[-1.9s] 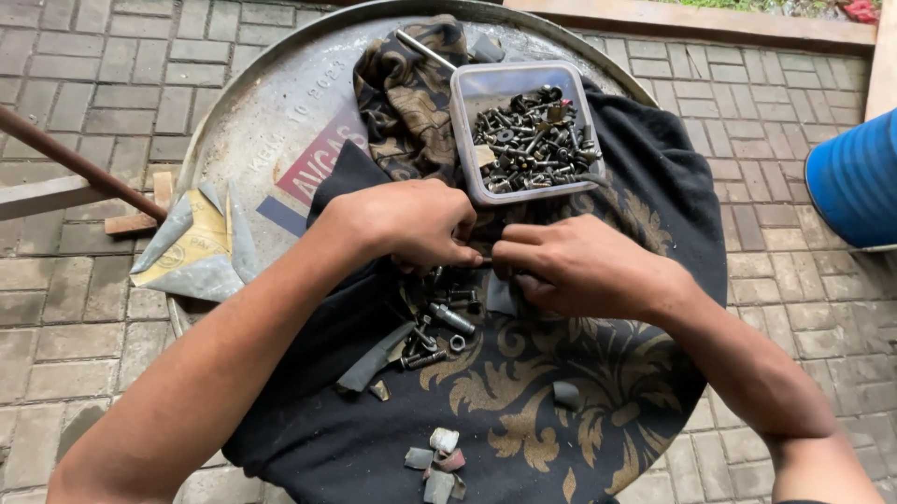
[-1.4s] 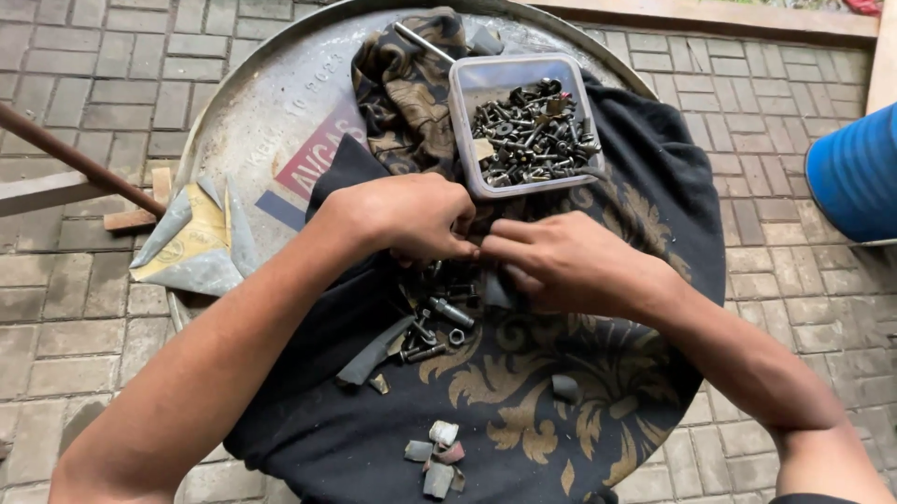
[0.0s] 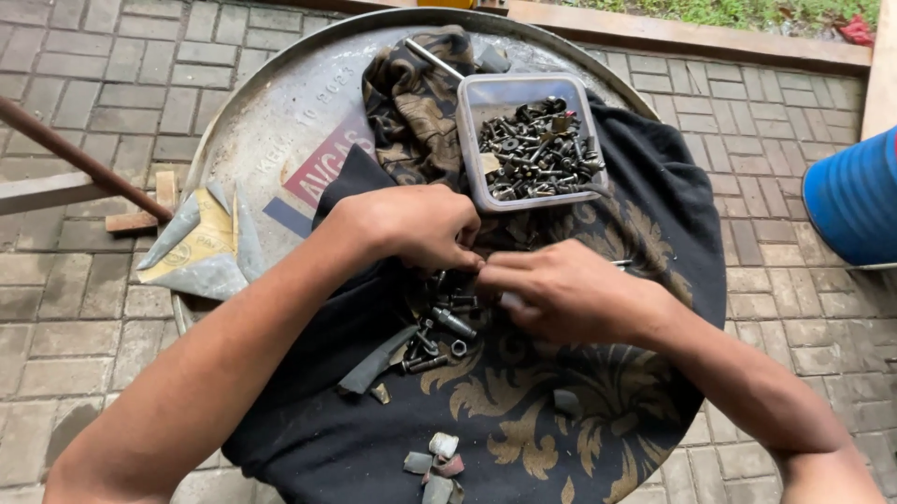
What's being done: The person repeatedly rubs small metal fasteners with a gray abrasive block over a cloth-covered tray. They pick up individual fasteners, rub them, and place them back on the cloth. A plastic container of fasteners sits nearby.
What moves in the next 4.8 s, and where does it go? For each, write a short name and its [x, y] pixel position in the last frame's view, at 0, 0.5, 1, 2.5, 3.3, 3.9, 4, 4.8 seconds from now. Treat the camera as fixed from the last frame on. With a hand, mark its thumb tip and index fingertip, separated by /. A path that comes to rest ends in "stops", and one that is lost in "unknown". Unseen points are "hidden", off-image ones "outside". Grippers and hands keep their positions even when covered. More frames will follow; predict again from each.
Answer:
right hand: [504, 304]/[489, 291] [509, 294]/[494, 283] [515, 283]/[499, 280] [515, 279]/[502, 264] [528, 302]/[506, 290] [517, 290]/[499, 281] [510, 293]/[491, 285] [517, 284]/[495, 280]

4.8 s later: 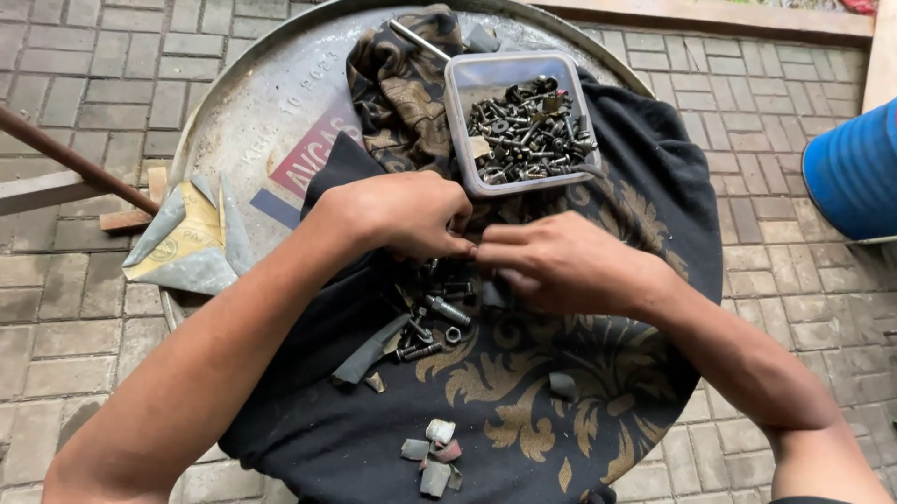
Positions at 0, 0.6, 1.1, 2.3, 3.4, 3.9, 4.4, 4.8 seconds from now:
left hand: [470, 242]/[450, 241] [468, 244]/[449, 243] [474, 241]/[436, 252] [469, 244]/[442, 263] [471, 244]/[438, 261] [486, 247]/[434, 260] [480, 252]/[435, 258] [489, 248]/[436, 257]
right hand: [507, 272]/[486, 268] [508, 273]/[490, 272] [499, 280]/[487, 280] [521, 305]/[506, 312] [504, 294]/[494, 296] [527, 274]/[514, 271] [512, 270]/[503, 267] [504, 274]/[490, 277]

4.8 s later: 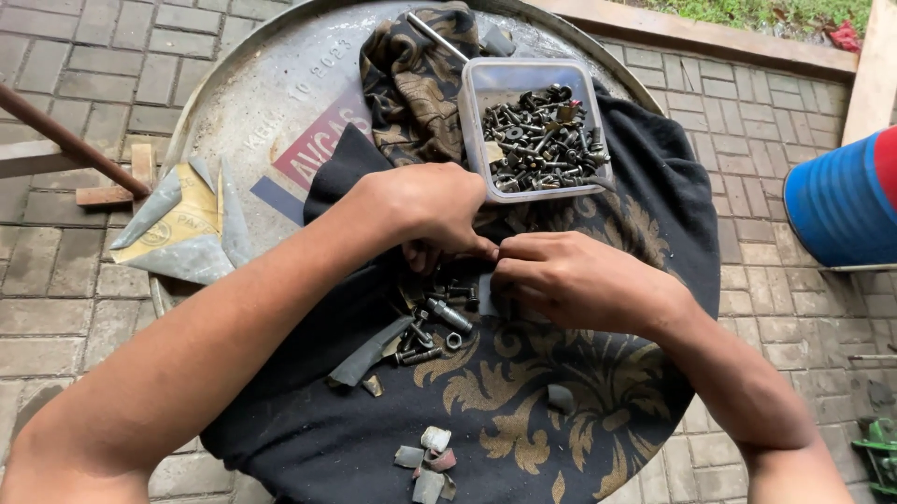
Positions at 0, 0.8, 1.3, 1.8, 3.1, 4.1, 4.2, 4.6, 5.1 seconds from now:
small gray sandpaper piece: [489, 293] [494, 292] [495, 294] [495, 295] [496, 311] [495, 299] [498, 296] [494, 294] [490, 294]
left hand: [497, 254]/[443, 259] [499, 255]/[450, 248] [505, 253]/[445, 236] [505, 249]/[446, 232] [501, 249]/[449, 236] [495, 249]/[453, 225] stops
right hand: [514, 281]/[499, 284] [515, 282]/[512, 270] [512, 286]/[513, 269] [523, 286]/[526, 266] [488, 314]/[486, 310] [492, 296]/[497, 293] [494, 296]/[499, 292] [504, 297]/[502, 290] [513, 297]/[501, 283]

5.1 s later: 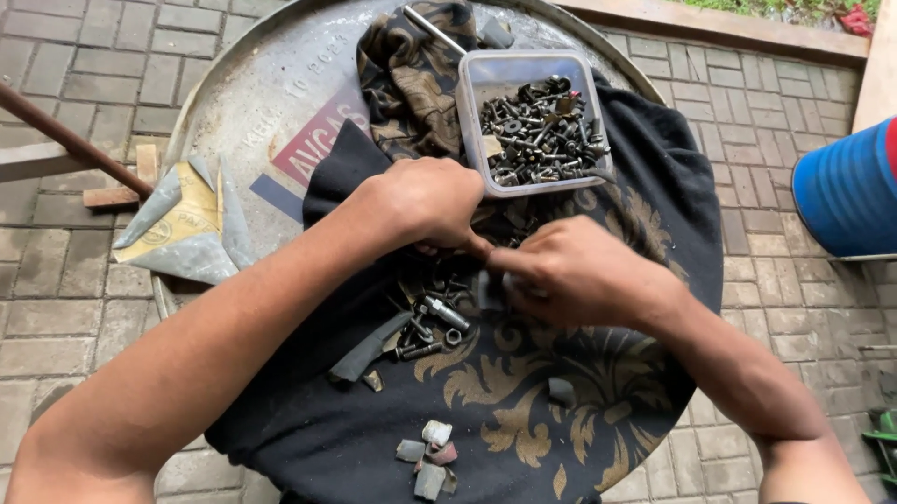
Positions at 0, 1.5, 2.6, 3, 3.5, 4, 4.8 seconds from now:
left hand: [499, 239]/[451, 222] [496, 244]/[448, 219] [492, 244]/[450, 222] [494, 243]/[446, 230] [500, 246]/[446, 230] [487, 256]/[443, 219] [500, 267]/[449, 226]
right hand: [512, 291]/[500, 277] [505, 276]/[494, 264] [502, 297]/[498, 282] [509, 288]/[502, 278] [503, 294]/[501, 287] [512, 277]/[479, 250] [522, 298]/[505, 281]

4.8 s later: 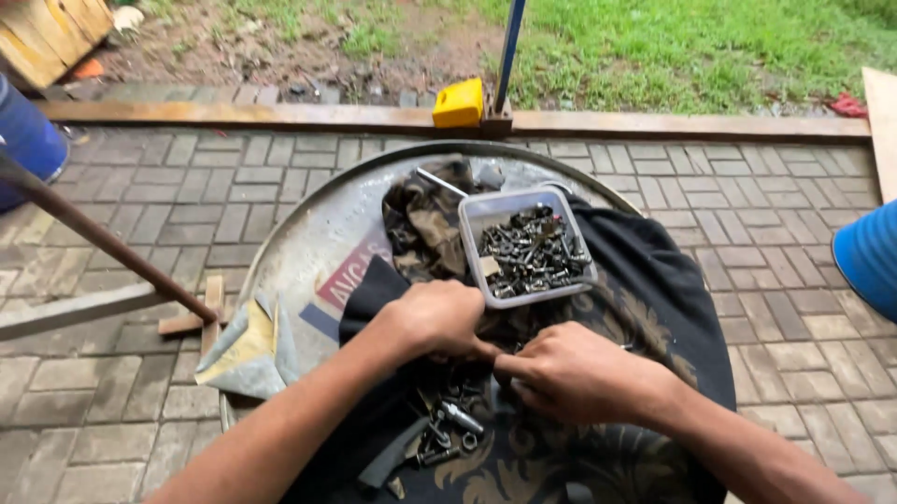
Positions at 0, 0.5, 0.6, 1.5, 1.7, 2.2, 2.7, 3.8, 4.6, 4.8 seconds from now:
left hand: [502, 361]/[459, 328] [499, 356]/[463, 323] [502, 358]/[464, 325] [507, 353]/[460, 334] [502, 350]/[459, 338] stops
right hand: [522, 388]/[507, 374] [521, 374]/[477, 345] [516, 383]/[508, 376] [507, 402]/[507, 390] [508, 392]/[506, 384] [508, 390]/[504, 380] [508, 389]/[501, 375] [529, 403]/[525, 389] [521, 392]/[519, 376] [524, 392]/[512, 377]

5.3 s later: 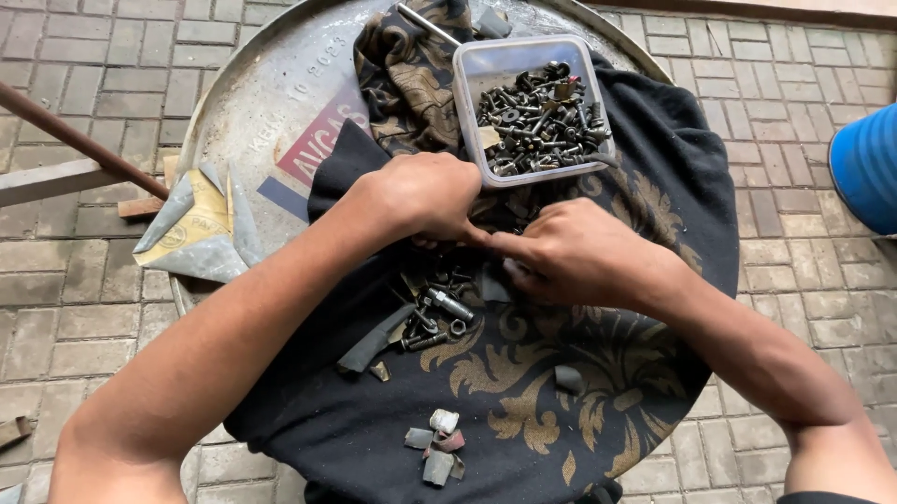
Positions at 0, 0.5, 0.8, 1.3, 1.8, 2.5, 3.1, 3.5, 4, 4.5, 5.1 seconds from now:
long dark metal bolt: [485, 246] [482, 245] [489, 242] [491, 247] [478, 244] [472, 266] [482, 261] [483, 255] [475, 236] stops
left hand: [499, 235]/[445, 224] [495, 231]/[446, 223] [495, 237]/[448, 219] [491, 230]/[452, 228] [482, 215]/[447, 228] [477, 252]/[442, 230] [483, 251]/[438, 238] [478, 236]/[441, 235] [499, 212]/[442, 231] [507, 217]/[444, 243] [515, 208]/[448, 244]
right hand: [506, 268]/[508, 260] [495, 265]/[499, 263] [498, 278]/[499, 272] [501, 290]/[496, 279] [503, 283]/[504, 275] [535, 309]/[511, 313] [513, 276]/[511, 264] [509, 269]/[505, 258] [511, 269]/[509, 253] [508, 273]/[506, 255] [510, 277]/[502, 260]

